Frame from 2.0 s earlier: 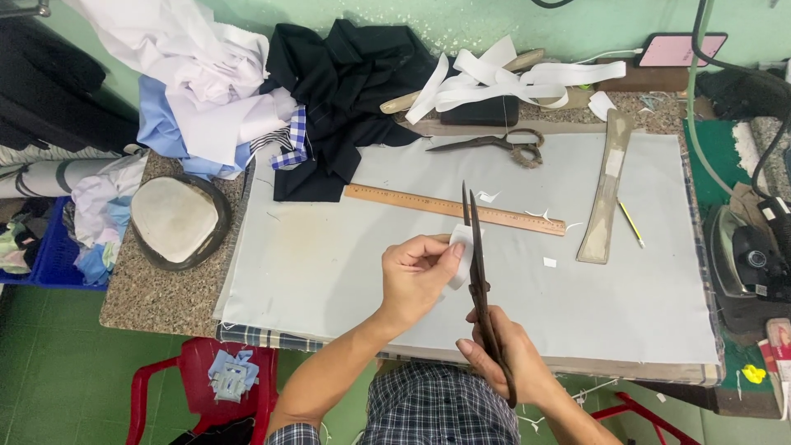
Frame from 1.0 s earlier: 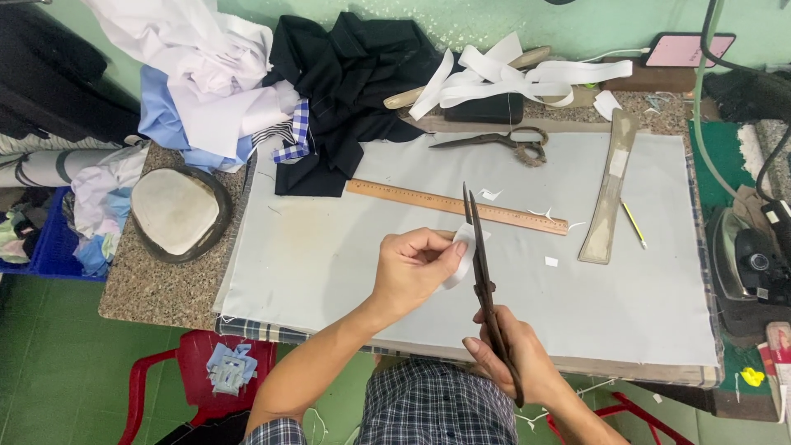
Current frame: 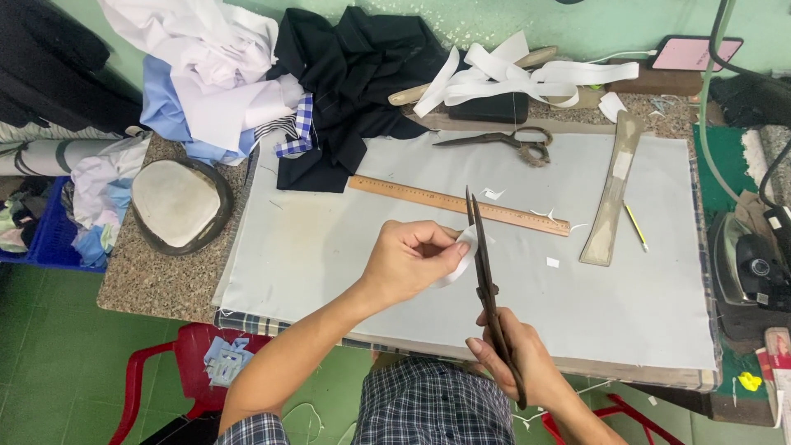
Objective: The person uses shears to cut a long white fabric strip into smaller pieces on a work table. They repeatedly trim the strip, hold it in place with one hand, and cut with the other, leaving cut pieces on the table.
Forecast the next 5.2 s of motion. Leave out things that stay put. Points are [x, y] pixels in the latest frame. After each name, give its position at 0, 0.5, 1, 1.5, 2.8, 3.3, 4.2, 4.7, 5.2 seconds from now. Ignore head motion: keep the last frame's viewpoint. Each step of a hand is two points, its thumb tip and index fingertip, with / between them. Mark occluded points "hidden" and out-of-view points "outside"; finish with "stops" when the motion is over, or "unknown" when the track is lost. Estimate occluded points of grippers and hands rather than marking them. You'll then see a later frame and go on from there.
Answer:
large dark tailor's shears: [487, 294] [488, 295] [488, 297] [487, 296] [576, 277] [679, 252] outside outside outside
long white fabric strip: [462, 256] [460, 258] [451, 262] [446, 263] [464, 282] [502, 303] [580, 289] [729, 202] [699, 220]
wooden ruler: [459, 205] [459, 205] [459, 205] [459, 205] [459, 205] [459, 205] [440, 165] [436, 158] [436, 158]
left hand: [465, 248]/[461, 257] [464, 248]/[459, 258] [460, 249]/[449, 258] [459, 249]/[446, 259] [483, 263]/[482, 264] [538, 283]/[540, 280] [440, 166]/[447, 158] [585, 224]/[584, 202] [501, 254]/[499, 238]
right hand: [470, 339]/[476, 332] [471, 341]/[478, 334] [472, 341]/[479, 334] [474, 341]/[482, 335] [516, 329]/[536, 309] [555, 304]/[598, 285] [687, 290]/[734, 287] outside [757, 222]/outside

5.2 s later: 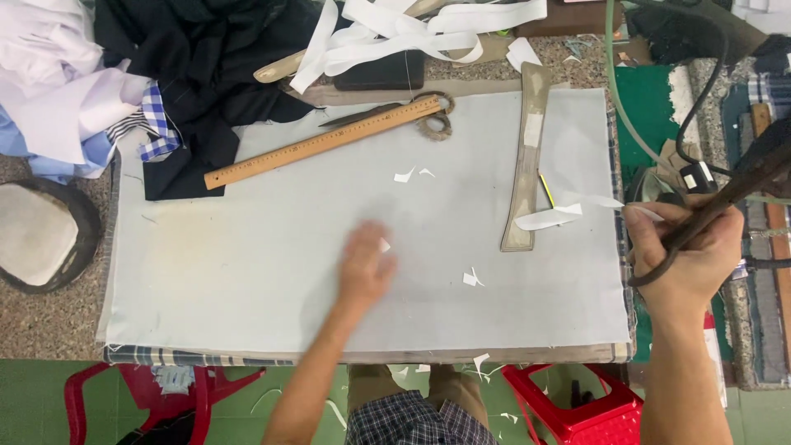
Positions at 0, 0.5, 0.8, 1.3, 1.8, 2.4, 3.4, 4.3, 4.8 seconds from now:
large dark tailor's shears: [723, 201] [719, 270] [678, 277] [685, 342] [683, 383] [580, 302] [364, 238] [425, 261] [429, 267]
long white fabric strip: [575, 209] [565, 225] [509, 260] [524, 296] [561, 333] [522, 302] [336, 267] [350, 273] [350, 272]
left hand: [390, 253]/[385, 236] [464, 280]/[467, 262] [463, 326]/[480, 307] [428, 298]/[418, 263] unknown
right hand: [632, 209]/[689, 208] [620, 266]/[673, 274] [559, 291]/[606, 301] [565, 365]/[609, 364] [585, 410]/[621, 409] [513, 368]/[548, 347] [356, 285]/[371, 261] [412, 303]/[438, 286] [420, 314]/[434, 302]

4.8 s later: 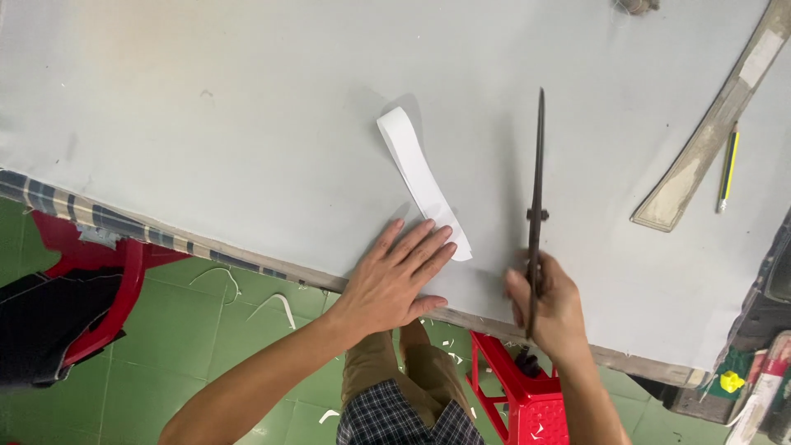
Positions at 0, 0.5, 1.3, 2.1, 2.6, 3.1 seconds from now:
large dark tailor's shears: [536, 216] [523, 268] [503, 343] stops

